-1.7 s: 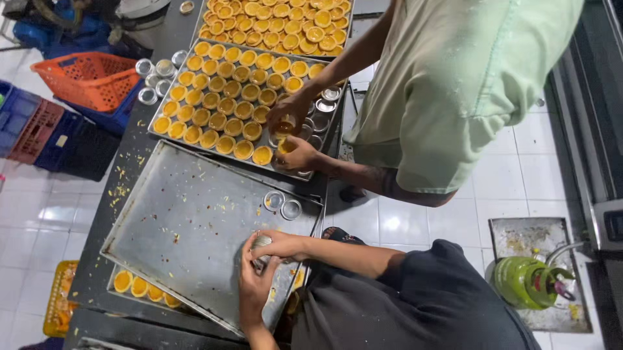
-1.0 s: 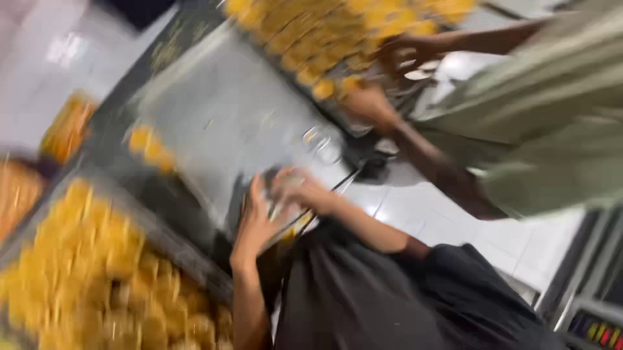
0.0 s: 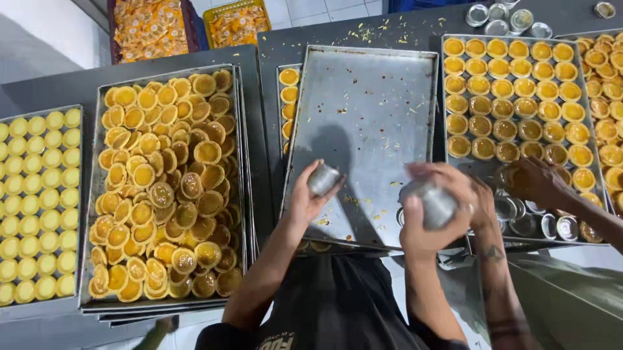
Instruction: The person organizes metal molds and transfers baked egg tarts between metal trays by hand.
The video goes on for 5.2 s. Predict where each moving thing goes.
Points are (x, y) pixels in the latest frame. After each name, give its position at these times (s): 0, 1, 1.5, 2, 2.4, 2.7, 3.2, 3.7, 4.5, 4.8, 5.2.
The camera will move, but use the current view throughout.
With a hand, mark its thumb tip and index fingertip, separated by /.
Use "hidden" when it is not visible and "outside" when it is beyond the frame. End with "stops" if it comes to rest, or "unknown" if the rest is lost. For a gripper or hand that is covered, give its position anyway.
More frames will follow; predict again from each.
stack of metal tart molds: (323, 179) (342, 184) (354, 186) (344, 192) (353, 191) (345, 205) (363, 194) (390, 152) (462, 4) (460, 9) (456, 16)
stack of metal tart molds: (431, 204) (393, 193) (368, 197) (390, 211) (362, 204) (390, 218) (388, 190) (470, 126) (453, 27) (454, 30) (456, 34)
left hand: (319, 163)/(325, 164) (327, 167)/(337, 168) (335, 174)/(345, 177) (319, 171)/(325, 171) (333, 178)/(340, 180) (330, 183)/(340, 183) (349, 179)/(359, 181) (354, 154)/(362, 156) (445, 24)/(435, 26) (434, 33)/(448, 13) (423, 37)/outside
right hand: (406, 193)/(436, 179) (381, 178)/(389, 175) (354, 189)/(368, 180) (382, 201)/(399, 194) (347, 196)/(364, 190) (372, 207)/(399, 201) (379, 183)/(394, 182) (484, 109)/(481, 107) (459, 27)/(465, 10) (456, 30)/(456, 24) (464, 19)/(464, 27)

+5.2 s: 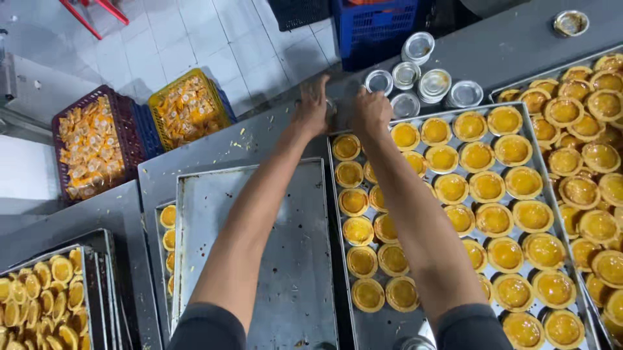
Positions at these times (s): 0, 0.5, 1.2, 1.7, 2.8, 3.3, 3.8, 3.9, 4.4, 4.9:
stack of metal tart molds: (329, 109) (342, 103) hidden hidden hidden (320, 109) hidden hidden hidden hidden
small round metal mold: outside outside outside outside outside (358, 132) hidden hidden hidden hidden
small round metal mold: outside outside outside outside outside (355, 138) hidden hidden hidden hidden
empty metal baking tray: (258, 262) (258, 262) (269, 267) (276, 296) (273, 262) (275, 269) (271, 266) (274, 261) (276, 257) (276, 282)
left hand: (321, 116)/(325, 72) (342, 114)/(340, 82) outside outside outside outside outside outside outside outside
right hand: (358, 92)/(365, 96) (342, 198)/(353, 158) outside outside outside (359, 136)/(360, 121) unknown

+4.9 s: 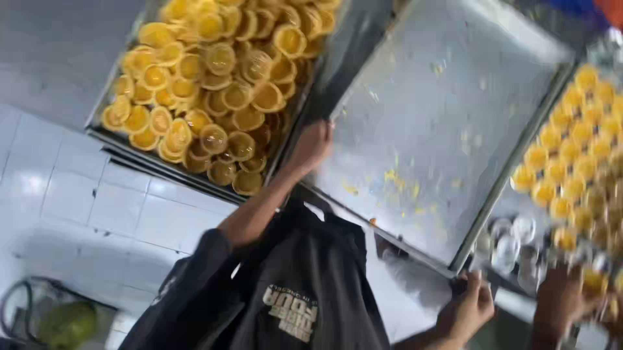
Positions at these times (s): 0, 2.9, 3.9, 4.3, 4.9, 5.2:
empty metal baking tray: (438, 131) (283, 312) (338, 248) (317, 213) hidden hidden
metal tray with rows of egg tarts: hidden hidden (395, 125) (413, 127) (406, 123) (408, 120)
left hand: (332, 123)/(328, 132) outside (279, 202)/(275, 190) (280, 198)/(288, 194) (288, 162)/(305, 158) (298, 179)/(306, 175)
right hand: (470, 270)/(466, 274) (443, 133)/(451, 143) (393, 232)/(381, 240) (380, 233)/(374, 234) (382, 236)/(381, 242) (389, 218)/(389, 224)

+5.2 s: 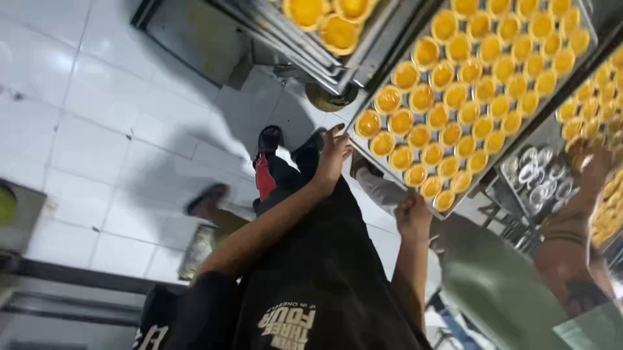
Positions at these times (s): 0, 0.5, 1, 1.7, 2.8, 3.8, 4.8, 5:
metal tray with rows of egg tarts: (472, 97) (461, 116) stops
stack of egg tarts: hidden hidden (391, 142) (388, 144) (397, 143) (417, 155) (409, 122) (382, 127)
stack of egg tarts: hidden hidden (433, 175) (445, 176) (430, 172) (458, 189) (441, 186) (445, 189)
left hand: (342, 135)/(340, 126) (400, 170)/(403, 149) (379, 153)/(397, 130) (380, 154)/(395, 133) (380, 156)/(415, 131) (409, 170)/(436, 165) (401, 138)/(424, 112) (371, 137)/(395, 113)
right hand: (414, 191)/(414, 197) (428, 175)/(441, 182) (421, 181)/(448, 175) (437, 178)/(455, 175) (419, 171)/(439, 165) (447, 196)/(455, 176) (432, 191)/(449, 186) (434, 194)/(461, 182)

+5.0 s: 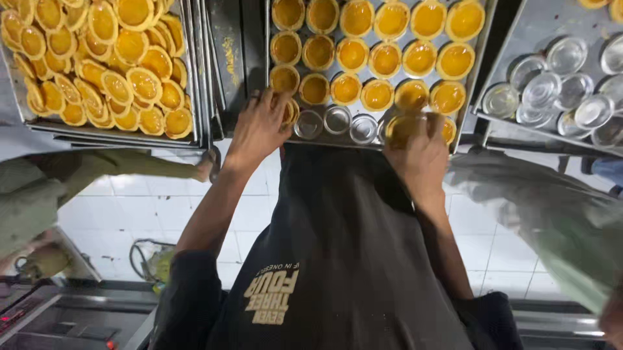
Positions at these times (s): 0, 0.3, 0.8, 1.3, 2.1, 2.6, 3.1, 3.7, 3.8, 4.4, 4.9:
stack of egg tarts: (288, 112) (287, 114) (288, 118) (293, 119) (291, 124) (289, 125) (282, 110) (285, 80) (285, 79) (284, 80) (299, 81)
stack of egg tarts: (401, 131) (433, 133) (431, 134) (430, 134) (404, 101) (400, 104) (407, 103) (369, 99) (369, 98) (372, 100) (381, 97)
left hand: (287, 126)/(288, 92) (291, 123)/(290, 91) (292, 124)/(297, 102) (295, 130)/(304, 103) (301, 136)/(295, 104) (300, 137)/(291, 108) (294, 125)/(286, 97) (287, 95)/(288, 61) (289, 93)/(287, 64) (287, 97)/(288, 68) (305, 93)/(306, 60)
right hand: (392, 144)/(416, 114) (426, 150)/(446, 121) (425, 143)/(447, 125) (438, 128)/(451, 111) (392, 109)/(414, 83) (393, 114)/(412, 89) (398, 113)/(419, 89) (366, 115)/(376, 82) (364, 115)/(375, 82) (363, 114)/(382, 92) (364, 113)/(386, 85)

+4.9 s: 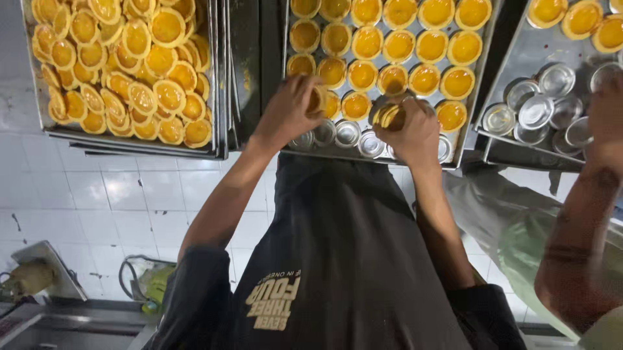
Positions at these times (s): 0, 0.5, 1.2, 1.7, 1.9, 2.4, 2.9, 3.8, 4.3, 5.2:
stack of egg tarts: (315, 99) (328, 108) (323, 109) (326, 109) (323, 103) (301, 70) (305, 69) (307, 70) (325, 58) (330, 69)
stack of egg tarts: (390, 116) (382, 119) (384, 117) (448, 111) (489, 111) (447, 123) (437, 123) (480, 89) (432, 77) (422, 84)
left hand: (320, 111)/(322, 81) (329, 120)/(334, 94) (325, 125)/(327, 95) (331, 126)/(327, 89) (329, 120)/(326, 88) (305, 79)/(297, 53) (311, 82)/(305, 53) (312, 83)/(309, 59) (330, 78)/(330, 38) (336, 90)/(334, 54)
right hand: (374, 130)/(395, 106) (376, 132)/(386, 109) (366, 128)/(391, 108) (462, 107)/(445, 88) (480, 101)/(486, 86) (442, 134)/(446, 112) (428, 130)/(437, 112) (462, 98)/(484, 75) (417, 85)/(435, 66) (412, 92)/(428, 73)

